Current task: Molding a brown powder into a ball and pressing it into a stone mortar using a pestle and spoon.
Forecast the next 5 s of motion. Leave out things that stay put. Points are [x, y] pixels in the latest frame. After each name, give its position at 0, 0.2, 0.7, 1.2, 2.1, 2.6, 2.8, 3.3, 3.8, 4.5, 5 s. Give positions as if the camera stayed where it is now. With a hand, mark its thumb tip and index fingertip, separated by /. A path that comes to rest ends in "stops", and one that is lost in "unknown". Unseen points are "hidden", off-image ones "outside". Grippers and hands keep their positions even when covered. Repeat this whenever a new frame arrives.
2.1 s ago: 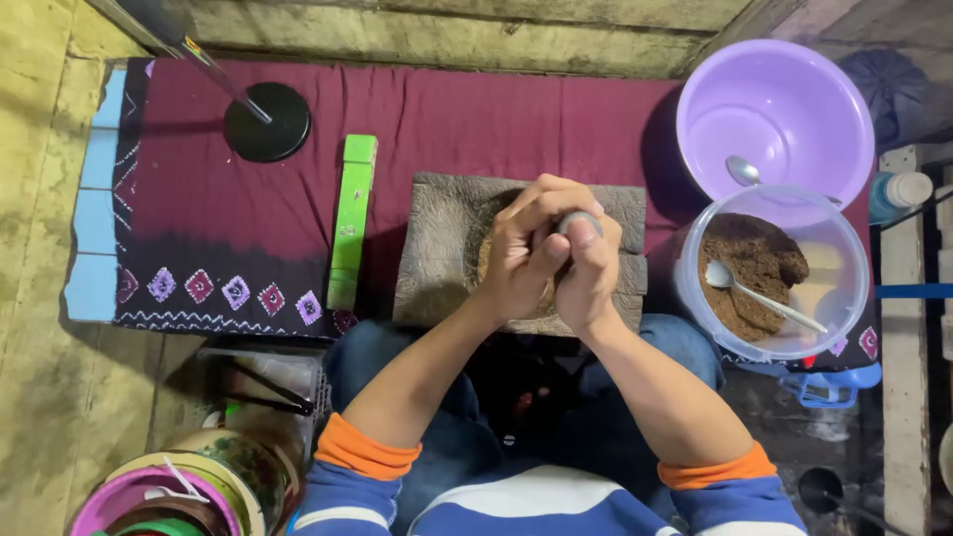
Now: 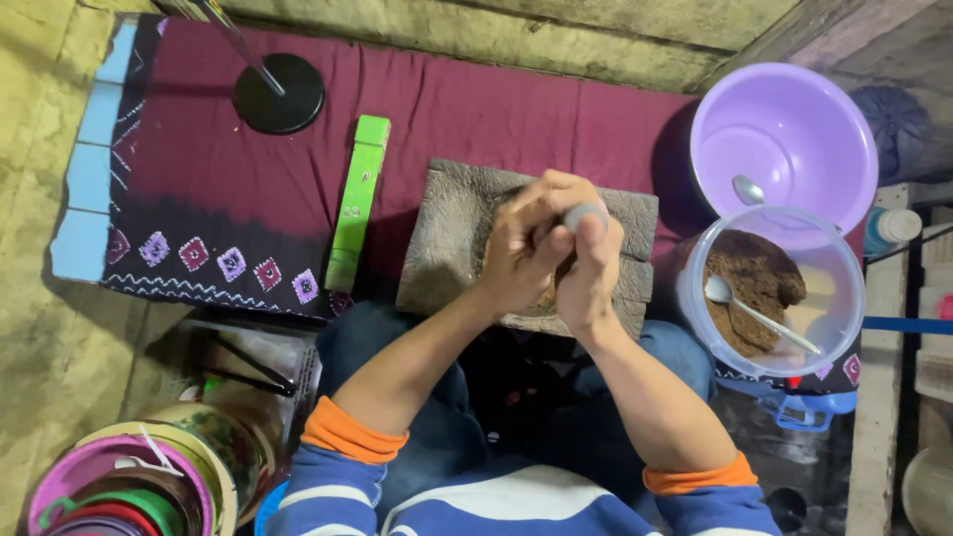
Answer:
dark grey stone pestle: [578, 226] [576, 238] [591, 231] [558, 189] [594, 257] [571, 243] [576, 243] [600, 288] [573, 235] [607, 280] [594, 254]
left hand: [559, 252]/[596, 215] [567, 235]/[600, 201] [600, 252]/[629, 211] [543, 213]/[575, 176] [606, 292]/[634, 227] [566, 274]/[604, 219] [572, 277]/[609, 224] [594, 323]/[636, 254] [558, 247]/[596, 207] [609, 309]/[645, 262] [599, 278]/[611, 231]
right hand: [593, 223]/[536, 222] [593, 234]/[535, 229] [616, 223]/[556, 226] [569, 181]/[507, 182] [609, 270]/[537, 252] [583, 237]/[532, 229] [581, 237]/[529, 234] [618, 286]/[569, 268] [586, 227]/[544, 232] [630, 275]/[561, 269] [609, 250]/[561, 256]

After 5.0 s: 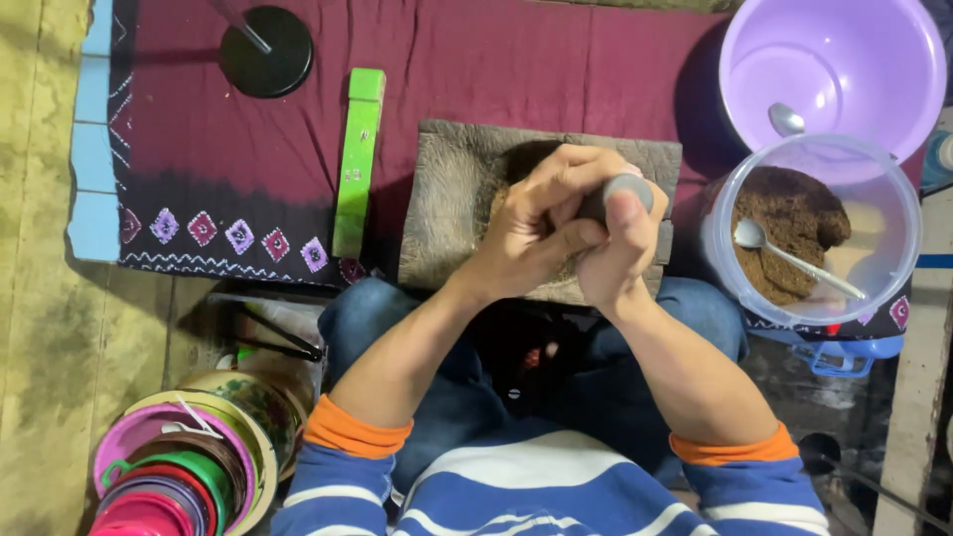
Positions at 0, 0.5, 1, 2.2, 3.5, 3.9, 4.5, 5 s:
dark grey stone pestle: [602, 203] [633, 216] [627, 185] [619, 172] [585, 186] [591, 197] [607, 178] [612, 180]
left hand: [607, 229]/[621, 174] [634, 241]/[669, 191] [618, 206]/[647, 160] [602, 188]/[634, 140] [574, 212]/[606, 148] [579, 214]/[620, 169] [604, 217]/[629, 173] [609, 211]/[637, 151]
right hand: [617, 196]/[566, 207] [655, 212]/[599, 215] [645, 181]/[596, 201] [637, 152]/[583, 176] [593, 181]/[536, 194] [607, 197]/[569, 211] [590, 201]/[640, 170] [627, 167]/[581, 199]

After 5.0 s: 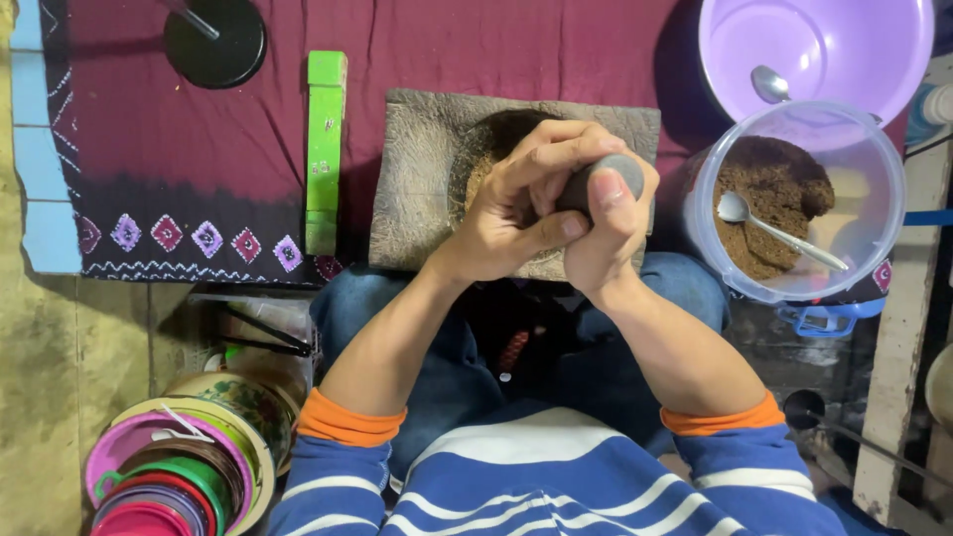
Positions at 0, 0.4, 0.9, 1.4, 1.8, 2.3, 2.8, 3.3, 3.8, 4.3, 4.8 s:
dark grey stone pestle: [582, 186] [577, 259] [558, 211] [580, 226] [612, 250] [588, 204] [636, 311] [589, 220] [657, 221] [571, 122] [581, 135]
left hand: [580, 221]/[607, 153] [581, 300]/[616, 228] [558, 246]/[578, 170] [590, 269]/[613, 189] [610, 269]/[642, 218] [595, 243]/[615, 163] [634, 341]/[666, 243] [597, 259]/[611, 177] [655, 266]/[679, 166] [587, 160]/[603, 91] [595, 172]/[612, 102]
right hand: [595, 176]/[552, 204] [590, 262]/[542, 237] [581, 197]/[520, 203] [598, 217]/[535, 225] [640, 260]/[611, 234] [600, 201]/[547, 204] [628, 292]/[576, 280] [598, 223]/[544, 231] [691, 228]/[587, 228] [586, 96]/[532, 137] [599, 114]/[539, 149]

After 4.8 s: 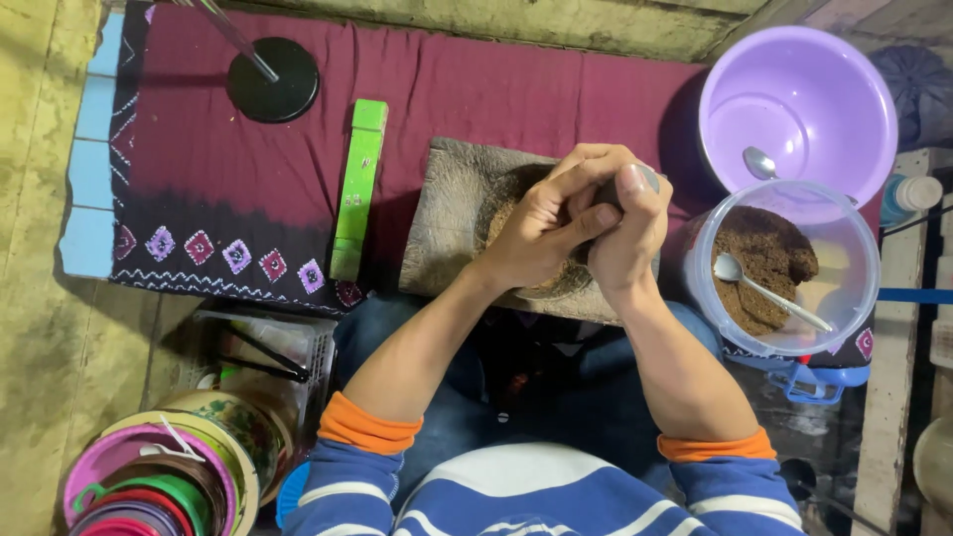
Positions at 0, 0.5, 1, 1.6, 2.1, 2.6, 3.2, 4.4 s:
dark grey stone pestle: [609, 191] [578, 216] [575, 200] [627, 261] [594, 208] [624, 244] [602, 209] [613, 205]
left hand: [620, 221]/[636, 166] [592, 258]/[622, 205] [577, 223]/[607, 169] [623, 287]/[660, 219] [590, 232]/[614, 179] [630, 282]/[672, 221] [602, 241]/[622, 177] [617, 242]/[632, 173]
right hand: [627, 175]/[571, 199] [594, 226]/[543, 223] [591, 190]/[535, 200] [650, 251]/[588, 250] [612, 197]/[553, 204] [649, 241]/[599, 237] [620, 199]/[559, 205] [621, 193]/[572, 210]

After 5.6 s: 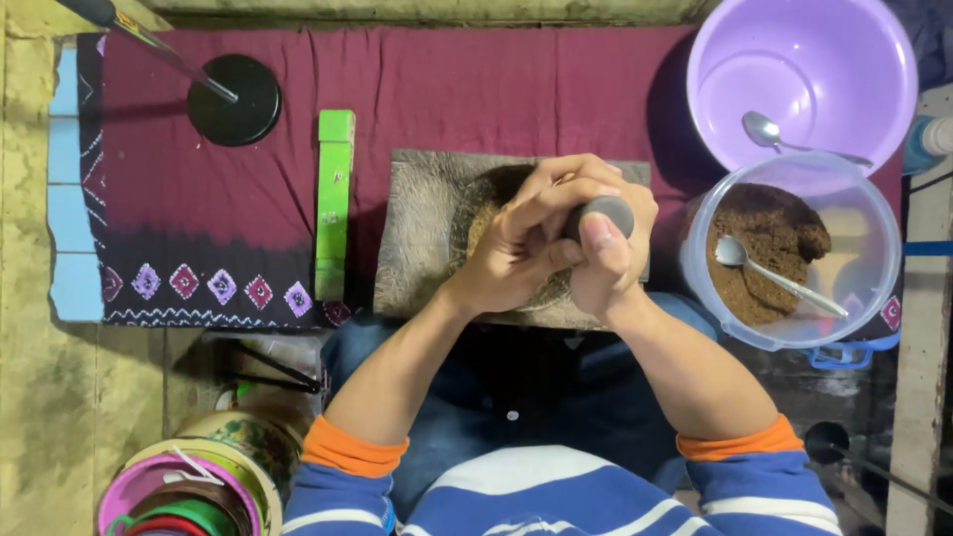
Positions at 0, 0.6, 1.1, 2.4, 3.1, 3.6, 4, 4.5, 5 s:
dark grey stone pestle: [582, 222] [613, 234] [557, 190] [546, 210] [527, 222] [609, 243] [550, 173] [565, 186] [534, 198]
left hand: [590, 258]/[609, 182] [624, 274]/[641, 196] [555, 219]/[577, 171] [546, 228]/[569, 171] [565, 167]/[589, 118] [632, 289]/[651, 176] [564, 201]/[578, 128] [576, 216]/[596, 143] [555, 230]/[567, 163]
right hand: [580, 222]/[551, 225] [628, 236]/[560, 237] [568, 175]/[507, 186] [555, 203]/[491, 200] [566, 112]/[515, 157] [632, 220]/[537, 205] [564, 157]/[503, 168] [584, 171]/[517, 183] [512, 164]/[459, 178]

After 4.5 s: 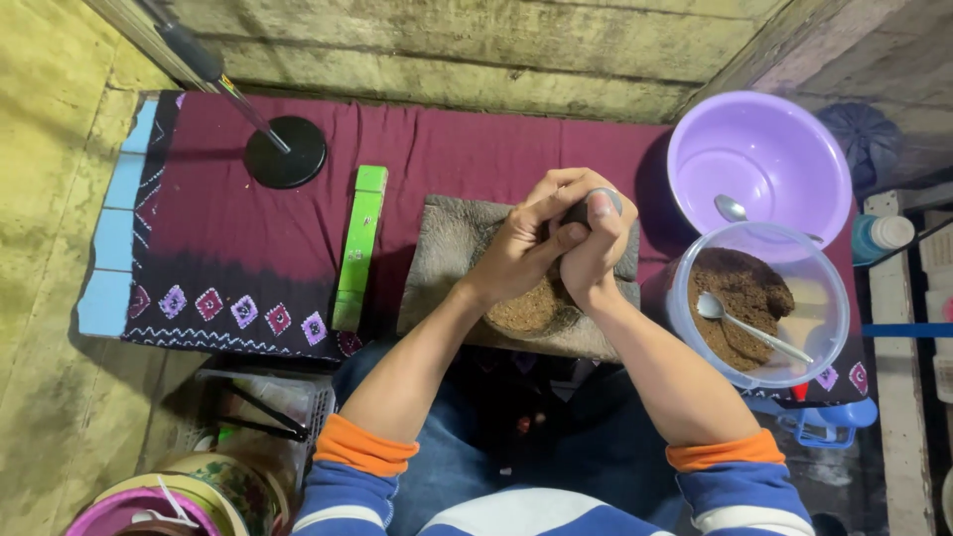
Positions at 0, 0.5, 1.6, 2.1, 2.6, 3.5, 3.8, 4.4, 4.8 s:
dark grey stone pestle: [581, 211] [558, 215] [574, 248] [547, 211] [555, 224] [534, 216] [557, 229] [606, 298] [531, 245]
left hand: [588, 235]/[603, 183] [571, 246]/[581, 198] [583, 276]/[595, 214] [553, 244]/[562, 198] [567, 246]/[574, 193] [543, 247]/[550, 192] [571, 259]/[580, 200] [598, 303]/[632, 268] [532, 272]/[553, 221]
right hand: [597, 196]/[543, 209] [551, 178]/[503, 197] [592, 236]/[533, 244] [558, 192]/[501, 208] [566, 205]/[504, 218] [549, 211]/[497, 227] [582, 222]/[529, 241] [628, 296]/[578, 288] [542, 241]/[511, 257]

